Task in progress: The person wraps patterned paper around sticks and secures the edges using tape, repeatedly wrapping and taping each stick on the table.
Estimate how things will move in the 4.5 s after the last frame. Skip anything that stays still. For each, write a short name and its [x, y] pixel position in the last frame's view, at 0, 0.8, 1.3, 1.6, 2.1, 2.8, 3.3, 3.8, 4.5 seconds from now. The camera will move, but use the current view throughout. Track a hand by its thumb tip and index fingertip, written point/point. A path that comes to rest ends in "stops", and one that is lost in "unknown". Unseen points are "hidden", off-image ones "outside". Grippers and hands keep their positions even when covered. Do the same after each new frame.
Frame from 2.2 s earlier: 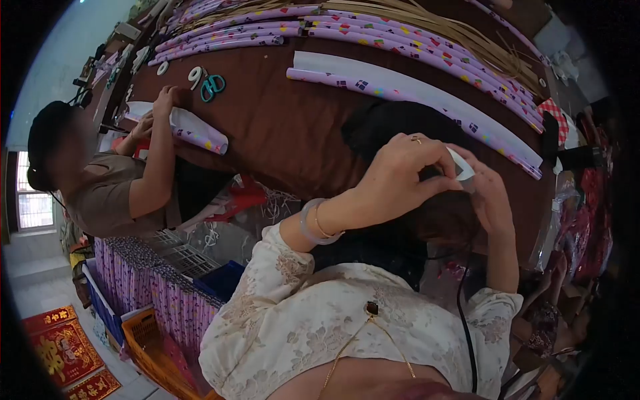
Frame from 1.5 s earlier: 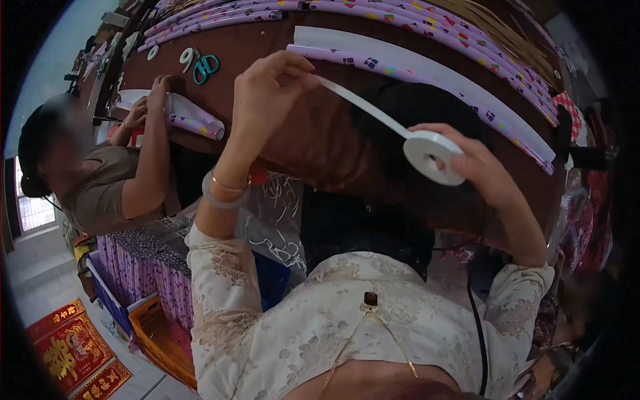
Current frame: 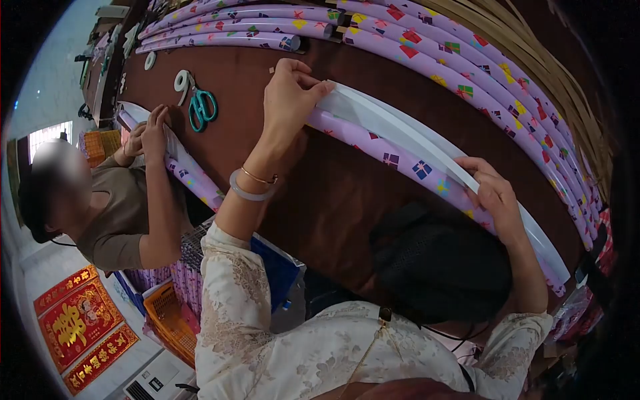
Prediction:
white tape roll: [466, 177] [465, 174] [477, 180] [532, 215] [551, 262] [548, 258] [546, 253] stops
stick partly rolled in purple patterned paper: [425, 160] [425, 158] [428, 158] [433, 162] [435, 175] [444, 189] stops
right hand: [481, 188]/[478, 206] [486, 183]/[481, 204] [498, 177]/[475, 174] [546, 209]/[530, 207] [548, 253]/[544, 262] [545, 252]/[550, 257] [543, 247]/[552, 256] stops

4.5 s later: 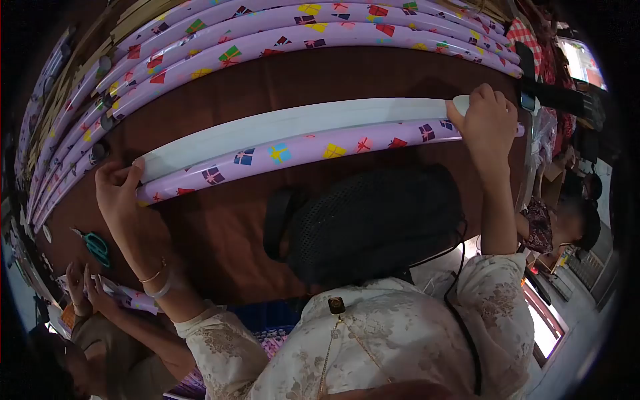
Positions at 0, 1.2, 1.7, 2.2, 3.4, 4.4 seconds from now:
stick partly rolled in purple patterned paper: [315, 135] [312, 128] [320, 126] [322, 124] [324, 123] [330, 127]
left hand: [134, 159]/[119, 162] [139, 156]/[125, 154] [267, 126]/[265, 111] [267, 120]/[268, 108] [265, 119]/[295, 110] [205, 141]/[236, 129]

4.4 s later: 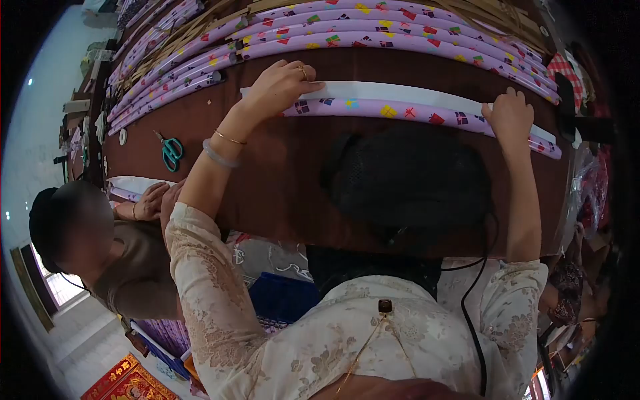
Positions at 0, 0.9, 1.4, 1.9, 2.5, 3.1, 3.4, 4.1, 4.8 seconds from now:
white tape roll: [490, 108] [488, 109] [489, 108] [489, 109] [489, 108] [488, 108] [488, 107] [494, 110] [539, 121]
stick partly rolled in purple patterned paper: [388, 102] [390, 102] [392, 106] [391, 110] [391, 108] [390, 110] [390, 109] [376, 116] [398, 119]
left hand: [300, 87]/[323, 86] [323, 88]/[334, 86] [393, 90]/[415, 96] [413, 94]/[417, 82] [411, 92]/[415, 83] [412, 87]/[432, 89] [414, 91]/[434, 96] [410, 95]/[425, 97] [431, 102]/[450, 102]
right hand: [489, 108]/[502, 108] [488, 107]/[501, 109] [491, 108]/[501, 107] [491, 108]/[501, 106] [490, 109]/[501, 107] [491, 108]/[500, 107] [489, 107]/[502, 107] [479, 110]/[506, 115] [524, 128]/[538, 121]

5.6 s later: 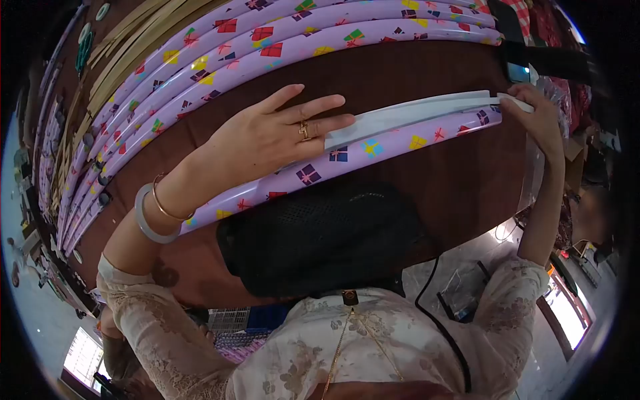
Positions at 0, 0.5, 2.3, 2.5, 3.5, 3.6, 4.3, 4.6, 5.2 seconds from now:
white tape roll: [516, 103] [511, 103] [504, 99] [503, 98] [497, 96] [499, 98] [492, 96] [503, 103] [504, 104]
stick partly rolled in purple patterned paper: [285, 175] [294, 170] [316, 174] [318, 173] [328, 164] [331, 163] [363, 150] [381, 153] [391, 150]
left hand: [302, 146]/[305, 142] [311, 138]/[346, 128] [314, 140]/[351, 125] unknown
right hand: [505, 102]/[514, 102] [504, 102]/[514, 102] [495, 96]/[512, 95] [495, 96]/[513, 95] [493, 96]/[507, 93] [495, 97]/[508, 94] [496, 99]/[500, 95] [500, 114]/[508, 106] [500, 119]/[514, 107]

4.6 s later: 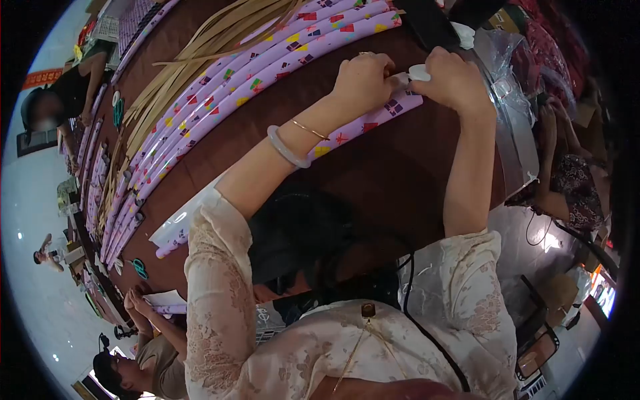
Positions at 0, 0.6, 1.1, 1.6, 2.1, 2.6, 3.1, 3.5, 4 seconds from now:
stick partly rolled in purple patterned paper: [305, 158] [310, 153] [307, 153] [301, 151] [287, 164] [281, 162] [278, 163] [273, 169] [265, 172]
left hand: [395, 81]/[389, 69] [402, 78]/[400, 74] [406, 79]/[401, 76] [402, 76]/[397, 74] [402, 79]/[398, 79] stops
right hand: [417, 86]/[431, 74] [419, 90]/[434, 72] [421, 91]/[437, 71] [412, 89]/[433, 74] [414, 92]/[427, 85] [414, 90]/[427, 82] [414, 87]/[425, 73] [411, 85]/[418, 75] [412, 89]/[418, 80]

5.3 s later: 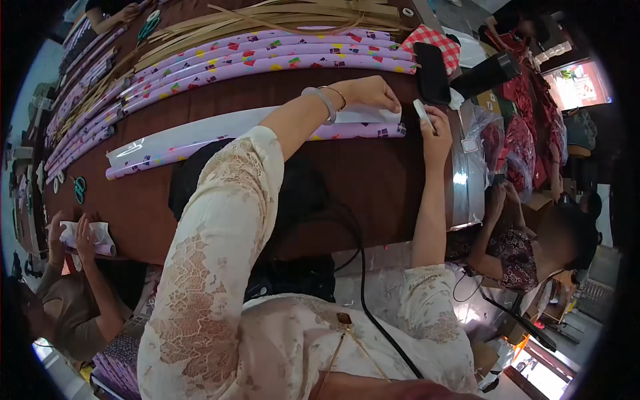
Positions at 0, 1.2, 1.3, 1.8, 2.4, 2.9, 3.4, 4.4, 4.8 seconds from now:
white tape roll: [423, 115] [440, 130] stops
stick partly rolled in purple patterned paper: [255, 128] [236, 142] [236, 142] [190, 147] [215, 132] [178, 152] [172, 147] [136, 170] [138, 167]
left hand: [397, 114]/[398, 111] [238, 85]/[240, 75] [182, 114]/[184, 105] [158, 154]/[156, 144] [160, 156]/[156, 144] [158, 162]/[152, 145] [164, 161]/[157, 155] [165, 159]/[156, 154] [164, 166]/[154, 157]
right hand: [418, 121]/[421, 117] [468, 137]/[457, 135] [456, 128]/[448, 128] [277, 103]/[279, 102] [417, 101]/[416, 103] [362, 132]/[361, 111] [367, 130]/[368, 109] [219, 116]/[226, 114] [175, 130]/[181, 125]

